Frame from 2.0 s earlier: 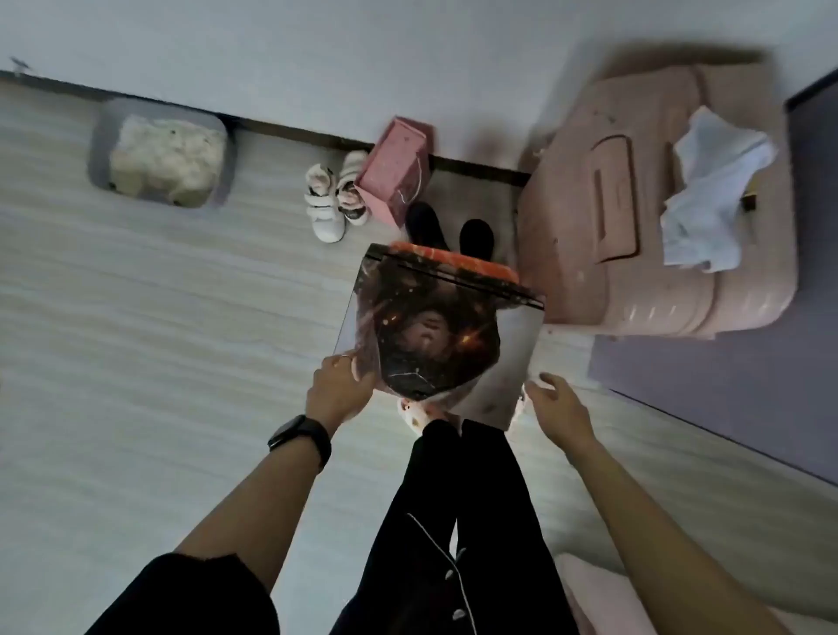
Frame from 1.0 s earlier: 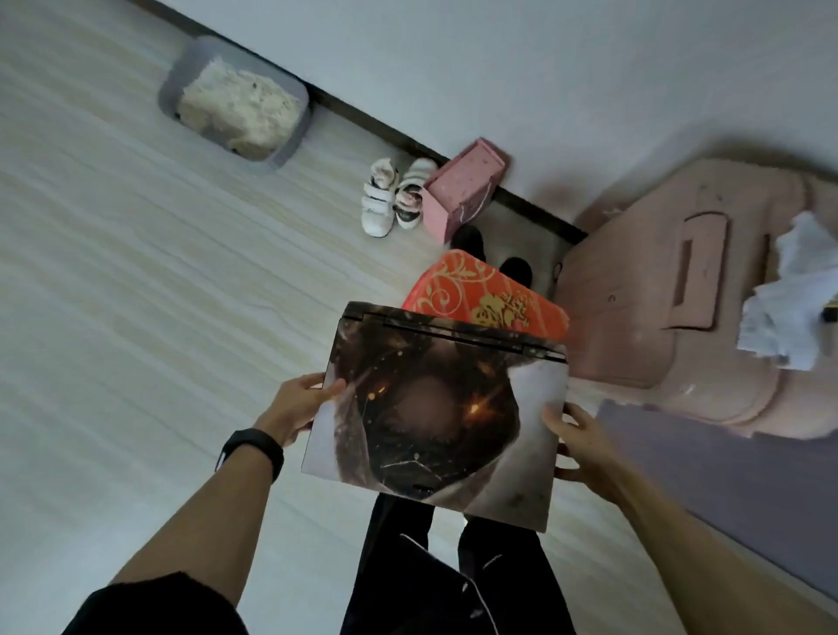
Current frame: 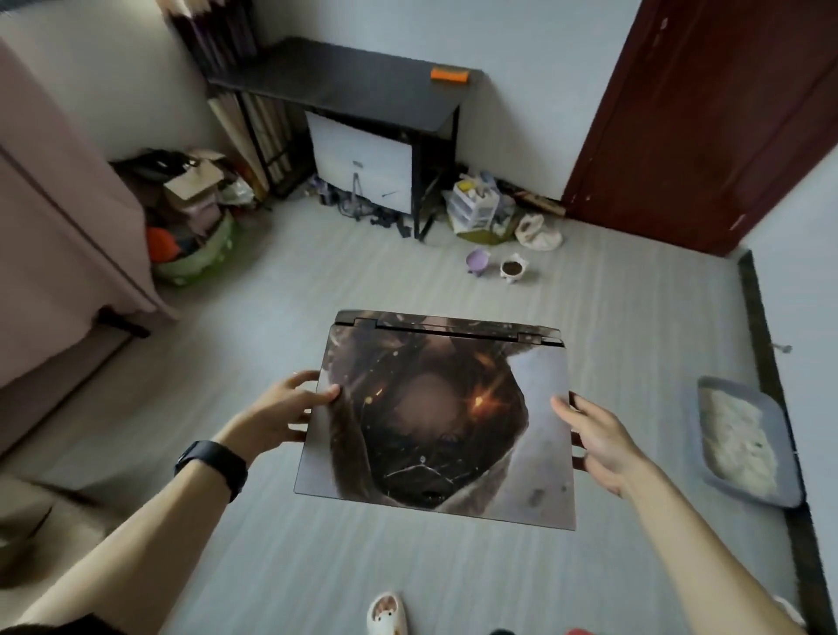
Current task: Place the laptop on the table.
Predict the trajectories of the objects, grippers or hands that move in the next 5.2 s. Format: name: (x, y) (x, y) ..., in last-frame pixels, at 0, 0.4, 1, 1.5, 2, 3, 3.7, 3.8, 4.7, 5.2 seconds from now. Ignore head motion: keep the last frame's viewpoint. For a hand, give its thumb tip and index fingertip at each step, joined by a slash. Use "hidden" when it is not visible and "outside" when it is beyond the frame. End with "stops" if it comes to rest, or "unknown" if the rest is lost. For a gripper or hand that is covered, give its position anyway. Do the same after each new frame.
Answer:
laptop with printed portrait lid: (440, 416) (414, 256) (363, 130) (343, 82) (318, 62) (334, 58) (335, 64) (335, 64) (334, 59) (345, 56)
left hand: (342, 393)/(330, 379) (330, 246)/(314, 239) (301, 124)/(288, 123) (293, 68)/(285, 71) (276, 55)/(270, 60) (310, 54)/(306, 61) (314, 64)/(312, 68) (314, 64)/(312, 69) (304, 78)/(308, 66) (316, 75)/(319, 62)
right hand: (551, 400)/(542, 398) (500, 231)/(492, 232) (424, 105)/(424, 112) (395, 70)/(393, 72) (359, 53)/(358, 57) (368, 61)/(376, 71) (366, 70)/(371, 79) (366, 72)/(371, 79) (344, 85)/(365, 84) (355, 83)/(374, 80)

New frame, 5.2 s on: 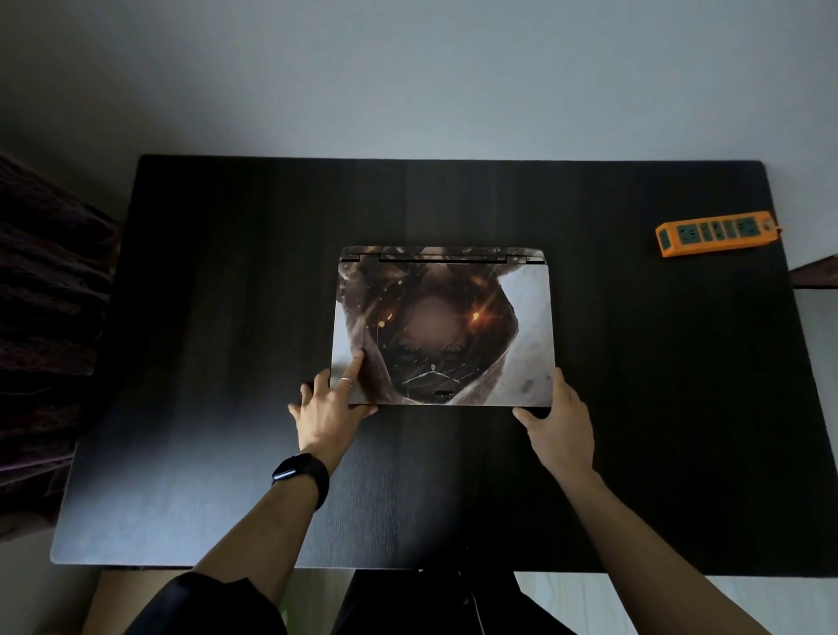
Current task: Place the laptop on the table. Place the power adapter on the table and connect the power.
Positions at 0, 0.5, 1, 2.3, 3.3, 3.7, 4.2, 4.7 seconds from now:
left hand: (373, 403)/(353, 348) (372, 407)/(354, 357) (274, 575)/(266, 553) outside outside outside outside outside
right hand: (514, 412)/(556, 370) (518, 426)/(559, 374) (348, 499)/(332, 476) outside outside outside outside outside

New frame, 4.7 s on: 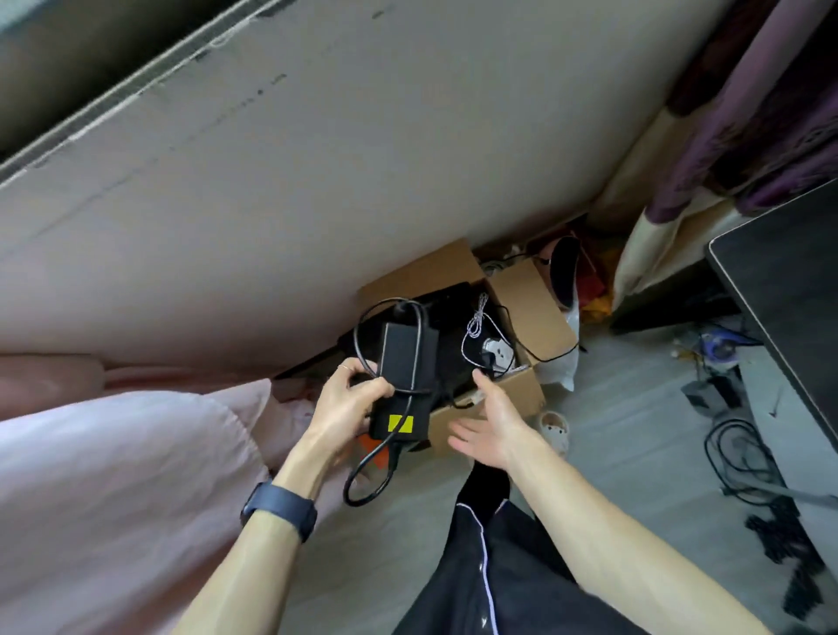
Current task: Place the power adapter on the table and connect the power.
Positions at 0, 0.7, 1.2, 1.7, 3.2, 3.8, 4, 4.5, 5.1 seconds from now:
black power adapter with cables: (405, 382) (521, 352) hidden hidden hidden outside outside hidden hidden
left hand: (391, 393)/(380, 378) (487, 357)/(470, 329) unknown
right hand: (467, 372)/(469, 406) (815, 390)/(802, 419) unknown

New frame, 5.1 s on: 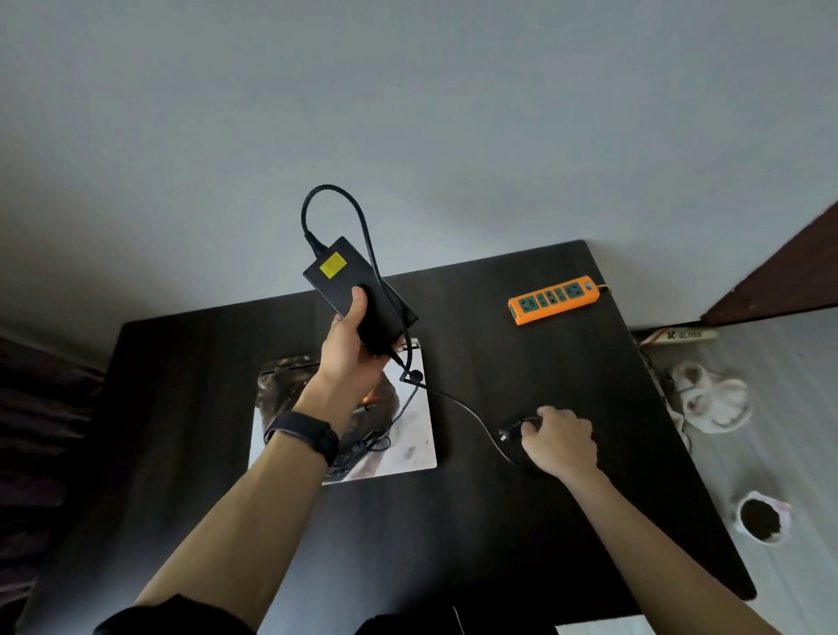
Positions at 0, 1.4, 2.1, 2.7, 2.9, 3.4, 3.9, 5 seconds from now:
black power adapter with cables: (360, 295) (333, 305) (337, 281) (348, 298) (356, 307) (339, 361) (341, 390) (389, 392)
left hand: (364, 289)/(373, 296) (345, 303)/(349, 299) (343, 273)/(357, 276) (353, 296)/(366, 294) (359, 307)/(375, 303) (348, 362)/(361, 361) (348, 396)/(347, 382) (393, 398)/(385, 383)
right hand: (524, 423)/(540, 412) (461, 356)/(450, 372) (453, 479)/(462, 506) (428, 455)/(431, 469) (441, 364)/(442, 378) (529, 223)/(497, 255) (600, 247)/(593, 254) (503, 297)/(517, 322)

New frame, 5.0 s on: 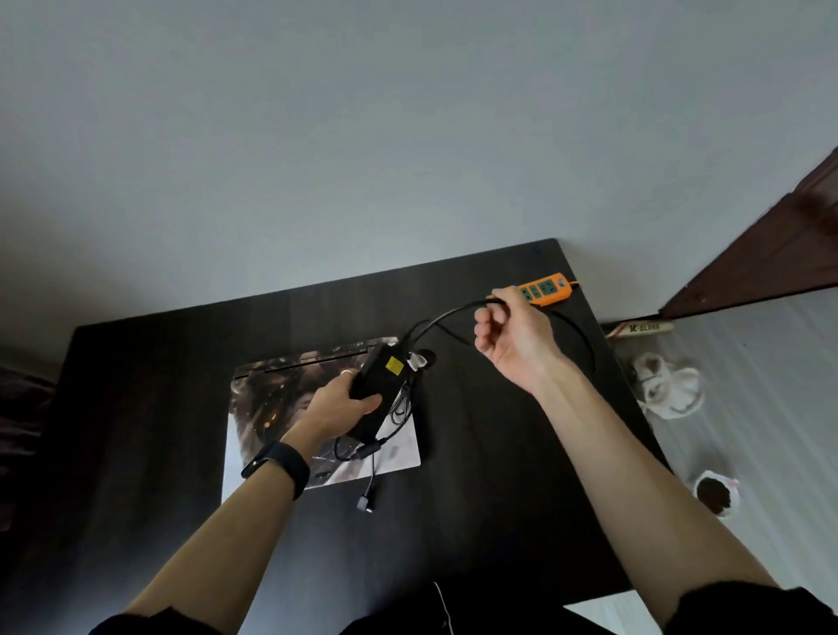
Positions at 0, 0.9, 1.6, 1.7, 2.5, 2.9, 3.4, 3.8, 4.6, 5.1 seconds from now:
black power adapter with cables: (376, 391) (384, 410) (409, 418) (420, 418) (420, 415) (424, 409) (406, 371) (382, 319) (423, 324) (441, 314)
left hand: (379, 398)/(369, 383) (389, 415)/(372, 403) (412, 416)/(393, 406) (423, 417)/(405, 408) (420, 415)/(402, 406) (423, 407)/(408, 401) (402, 364)/(401, 367) (386, 318)/(396, 316) (426, 316)/(425, 319) (413, 330)/(413, 355)
right hand: (489, 295)/(505, 319) (528, 352)/(523, 355) (619, 444)/(579, 458) (597, 429)/(556, 450) (487, 424)/(494, 430) (483, 420)/(486, 436) (520, 391)/(533, 380) (472, 401)/(463, 414) (465, 418)/(486, 440) (448, 308)/(447, 322)

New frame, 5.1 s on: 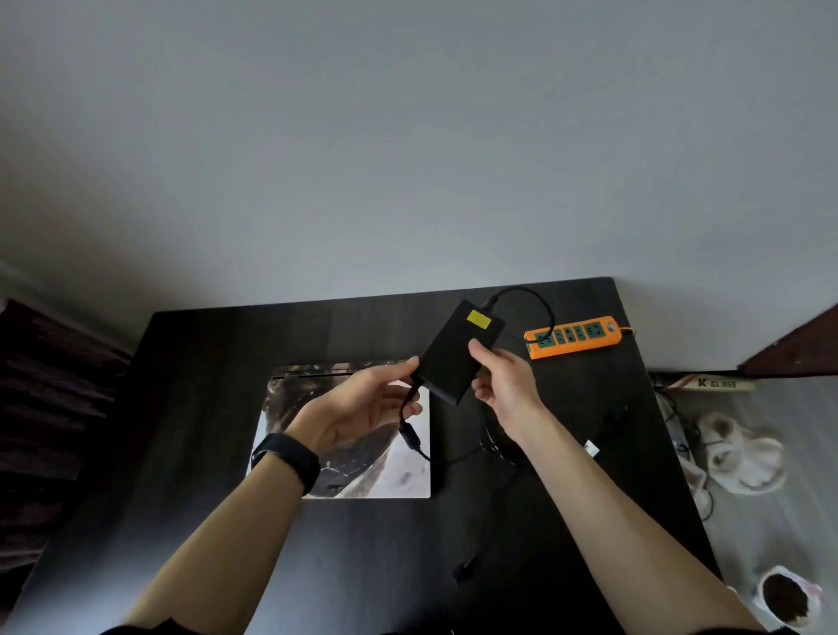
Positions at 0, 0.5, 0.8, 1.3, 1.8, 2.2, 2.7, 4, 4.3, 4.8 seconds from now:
black power adapter with cables: (458, 351) (441, 288) (463, 303) (425, 303) (413, 296) (416, 298) (425, 299) (422, 294) (427, 295) (433, 297)
left hand: (424, 365)/(422, 389) (384, 399)/(379, 417) (328, 378)/(314, 399) (325, 288)/(333, 297) (366, 314)/(367, 326) (302, 352)/(298, 346) (291, 326)/(289, 326) (354, 349)/(354, 346) (367, 350)/(359, 346) (362, 377)/(358, 363)
right hand: (467, 346)/(465, 359) (450, 285)/(450, 297) (475, 301)/(475, 314) (435, 308)/(439, 313) (403, 321)/(401, 327) (385, 316)/(377, 334) (403, 286)/(399, 290) (369, 345)/(365, 335) (373, 349)/(370, 347) (385, 344)/(385, 344)

